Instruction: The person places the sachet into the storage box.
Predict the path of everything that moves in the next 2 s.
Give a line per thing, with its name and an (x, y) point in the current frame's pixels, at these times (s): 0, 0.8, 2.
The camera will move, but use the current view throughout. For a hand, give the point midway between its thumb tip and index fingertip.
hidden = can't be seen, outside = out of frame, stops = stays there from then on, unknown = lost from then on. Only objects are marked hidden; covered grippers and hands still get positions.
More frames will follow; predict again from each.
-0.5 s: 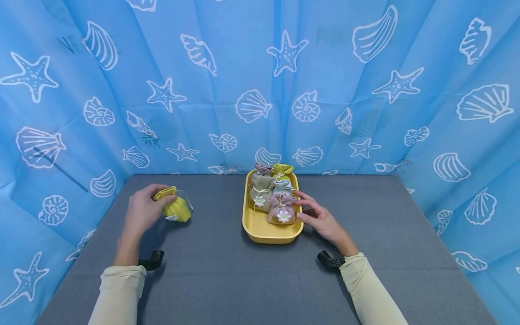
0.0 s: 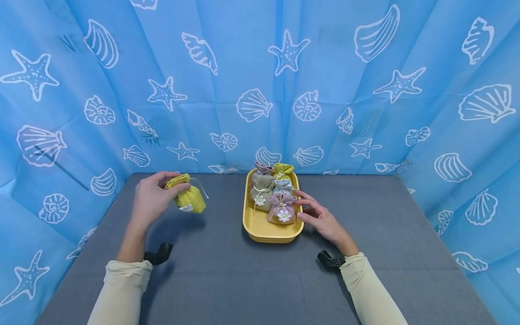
yellow sachet with white flower: (188, 197) (236, 192) (260, 206)
left hand: (190, 180) (244, 177) (271, 194)

